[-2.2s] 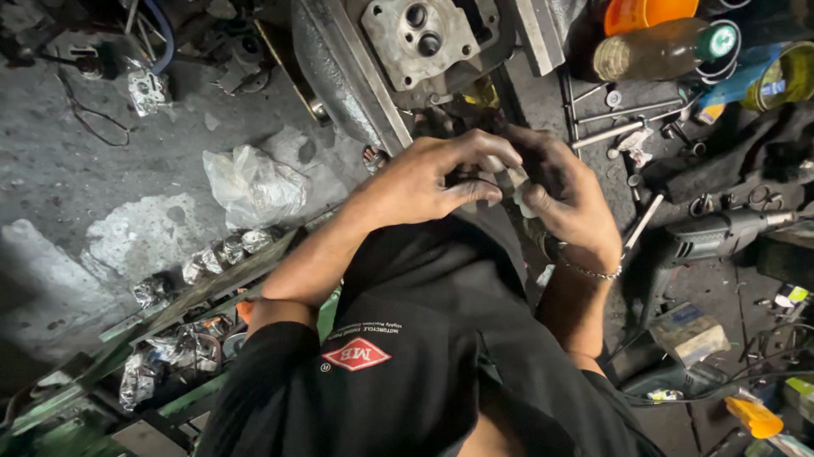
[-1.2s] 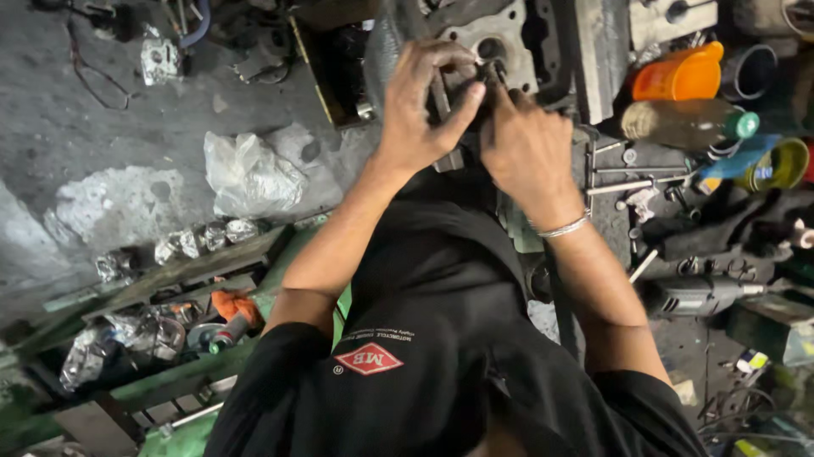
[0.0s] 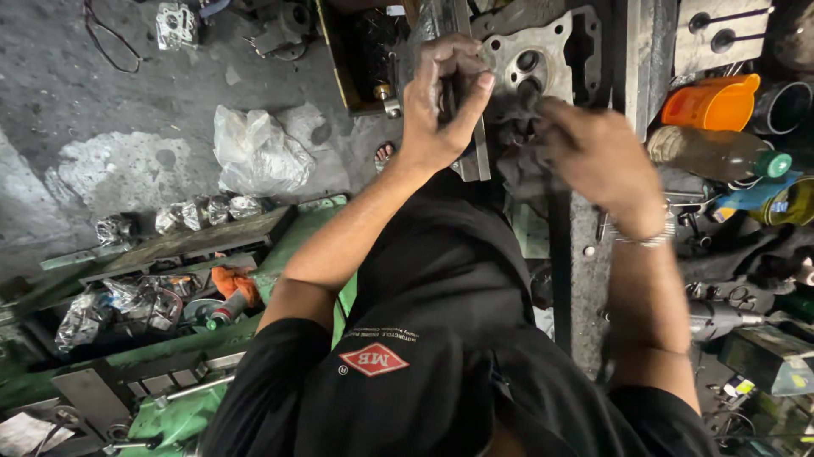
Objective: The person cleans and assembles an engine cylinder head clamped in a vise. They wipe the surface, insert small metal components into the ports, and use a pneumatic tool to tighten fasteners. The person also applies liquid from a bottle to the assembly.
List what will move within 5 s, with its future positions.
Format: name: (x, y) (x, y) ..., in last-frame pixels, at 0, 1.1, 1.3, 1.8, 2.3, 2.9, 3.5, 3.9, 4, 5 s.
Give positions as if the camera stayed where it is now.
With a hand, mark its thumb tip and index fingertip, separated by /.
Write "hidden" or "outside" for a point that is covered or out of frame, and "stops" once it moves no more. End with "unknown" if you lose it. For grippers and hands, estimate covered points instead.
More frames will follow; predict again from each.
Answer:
dirty striped rag: (524, 142) (523, 104) (542, 157) (522, 123) (546, 119) (554, 164) (530, 109) (526, 150) (547, 178) (699, 242)
left hand: (486, 79)/(468, 49) (481, 80)/(466, 57) (482, 83)/(465, 60) (485, 84)/(477, 74) (484, 78)/(474, 72) (478, 83)/(472, 75) (480, 80)/(472, 73) (474, 77)/(455, 51) (475, 81)/(457, 59) (490, 92)/(480, 84)
right hand: (535, 139)/(523, 123) (523, 141)/(535, 98) (539, 146)/(560, 146) (516, 124)/(529, 89) (562, 130)/(555, 86) (552, 140)/(566, 101) (531, 139)/(525, 102) (533, 115)/(518, 99) (563, 131)/(548, 102) (654, 257)/(661, 243)

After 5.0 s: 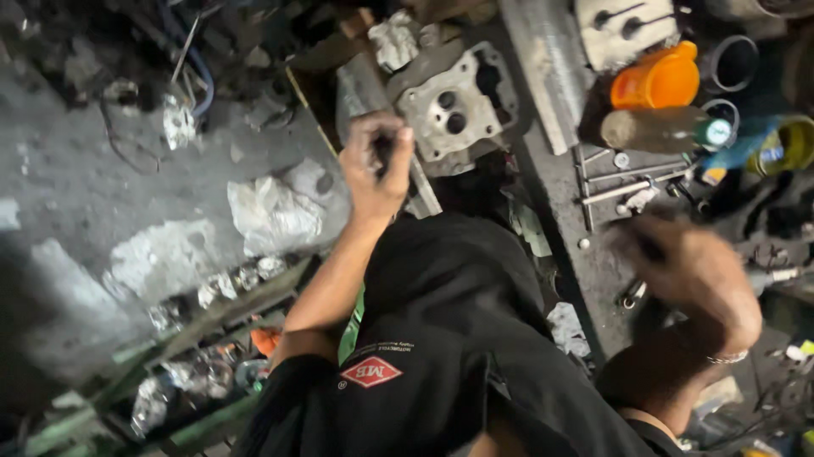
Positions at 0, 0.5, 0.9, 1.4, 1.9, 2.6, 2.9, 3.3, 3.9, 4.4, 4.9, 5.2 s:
dark engine valve: (642, 24) (642, 24) (572, 66) (481, 120) (453, 125) (453, 128) (448, 134) (446, 131) (440, 136) stops
left hand: (406, 132)/(395, 128) (403, 134)/(386, 119) (413, 255)/(408, 253) (458, 184)/(468, 185) (436, 155)/(454, 154) (413, 150)/(441, 142) (412, 156)/(436, 146) (414, 153)/(427, 142) (404, 154)/(424, 136) (411, 153)/(432, 140) (405, 155)/(426, 142) (406, 158)/(424, 145)
right hand: (605, 243)/(613, 227) (645, 57)/(696, 28) (789, 23)/(788, 19) (470, 130)/(509, 72) (455, 125)/(462, 96) (473, 155)/(450, 129) (476, 164)/(448, 139) (454, 166)/(446, 136) (447, 167)/(441, 136) (447, 172)/(442, 135) (442, 175)/(443, 131) (435, 169)/(440, 139)

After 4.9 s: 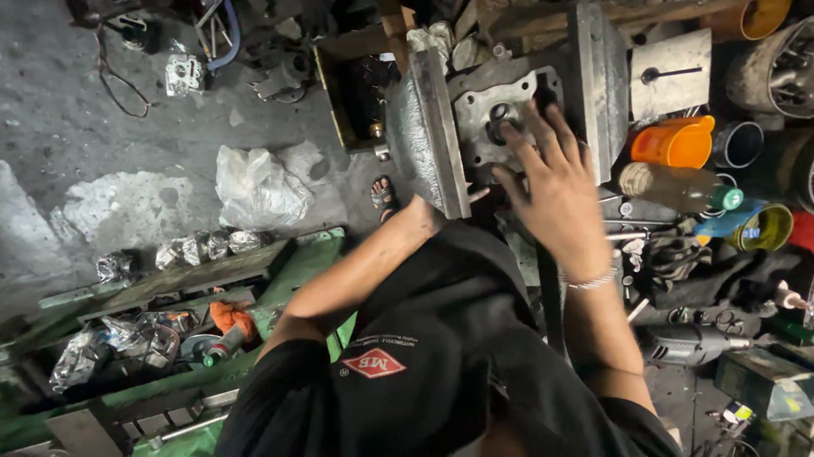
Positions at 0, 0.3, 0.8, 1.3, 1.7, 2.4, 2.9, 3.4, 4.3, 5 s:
left hand: (439, 153)/(460, 146) (441, 155)/(458, 147) (444, 156)/(458, 147) (442, 153)/(463, 143) (446, 150)/(464, 141) (471, 128)/(495, 113) (465, 146)/(486, 136) (449, 150)/(469, 138) (454, 140)/(476, 138) (463, 134)/(483, 140)
right hand: (494, 172)/(505, 131) (488, 165)/(499, 139) (490, 157)/(499, 141) (499, 161)/(503, 126) (499, 153)/(511, 117) (501, 161)/(518, 116) (511, 156)/(523, 117) (504, 157)/(513, 135) (496, 166)/(506, 134) (504, 161)/(503, 136)

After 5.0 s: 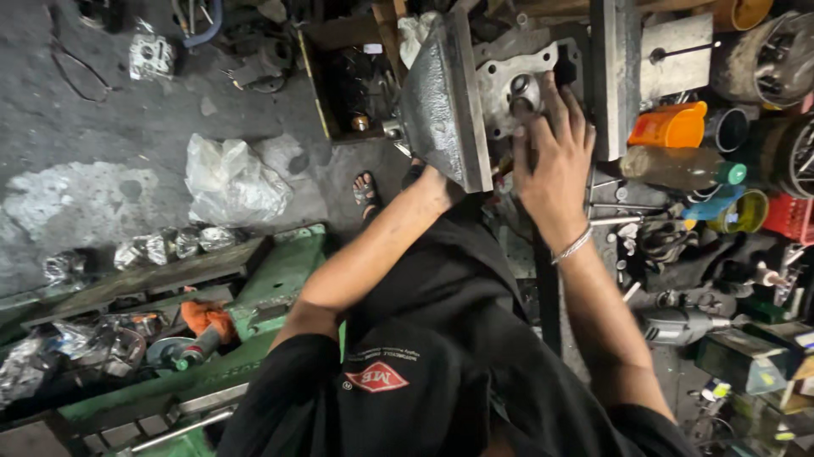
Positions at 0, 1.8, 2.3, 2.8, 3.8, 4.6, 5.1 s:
metal engine cylinder head: (524, 86) (524, 86) (524, 86) (524, 86) (526, 75) (528, 144) (536, 274)
dark engine valve: (520, 108) hidden (654, 43) stops
steel vise handle: (396, 135) (396, 135) (391, 126) (385, 103) (379, 81) (397, 121) hidden
left hand: (467, 110)/(487, 117) (365, 151)/(356, 136) (401, 142)/(373, 97) (387, 74)/(394, 76) (386, 3)/outside (406, 201)/(401, 194) (539, 270)/(606, 164)

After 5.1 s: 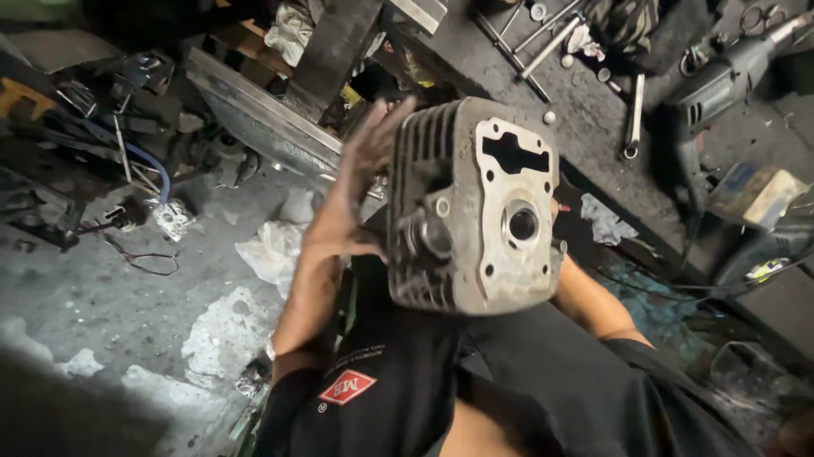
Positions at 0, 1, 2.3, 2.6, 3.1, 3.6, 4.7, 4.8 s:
metal engine cylinder head: (473, 206) (461, 195) (475, 209) (440, 181) (405, 196) (481, 148) (378, 125) (379, 122)
left hand: (386, 263)/(375, 120) (421, 184)/(348, 135) (377, 201)/(375, 167) (325, 145)/(353, 123) (443, 240)/(411, 217) (456, 249)/(413, 161) (399, 170)/(387, 147) (400, 171)/(388, 147)
right hand: (494, 217)/(474, 201) (485, 215)/(456, 224) (472, 197)/(430, 192) (460, 182)/(437, 199) (485, 149)/(416, 184) (547, 112)/(509, 90) (449, 28)/(433, 18) (449, 23)/(432, 14)

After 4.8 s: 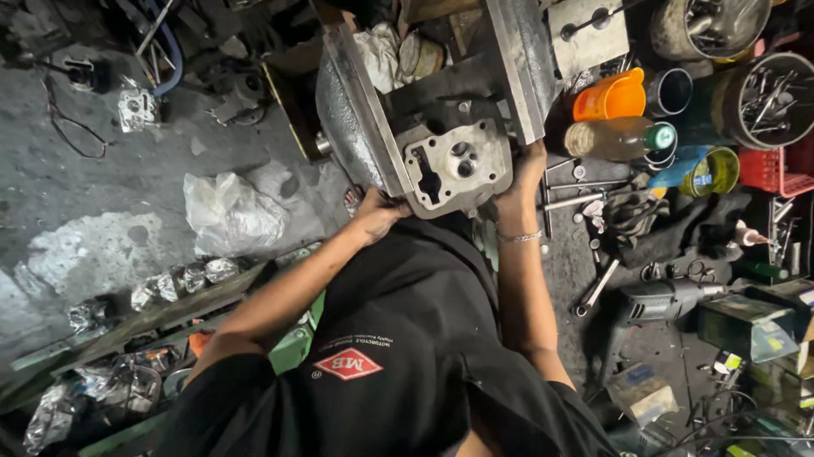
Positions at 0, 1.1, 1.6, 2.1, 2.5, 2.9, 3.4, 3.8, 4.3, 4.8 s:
metal engine cylinder head: (458, 165) (446, 113) (449, 116) (443, 117) stops
steel vise handle: (323, 146) (323, 146) (323, 146) (320, 149) (321, 144) (327, 163) (327, 163) hidden hidden hidden
left hand: (413, 208)/(414, 183) (401, 189)/(412, 189) (379, 232)/(366, 241) (322, 103)/(310, 83) (278, 37)/(315, 36) (388, 275)/(380, 266) (369, 162)/(365, 166) (388, 178)/(384, 180) (367, 162)/(364, 162) (405, 214)/(405, 212)
right hand: (524, 128)/(515, 113) (483, 161)/(483, 138) (488, 164)/(465, 136) (480, 166)/(461, 149) (477, 162)/(462, 154) (480, 161)/(465, 152) (476, 165)/(467, 153) (459, 245)/(454, 233) (483, 301)/(478, 286) (620, 241)/(624, 221)

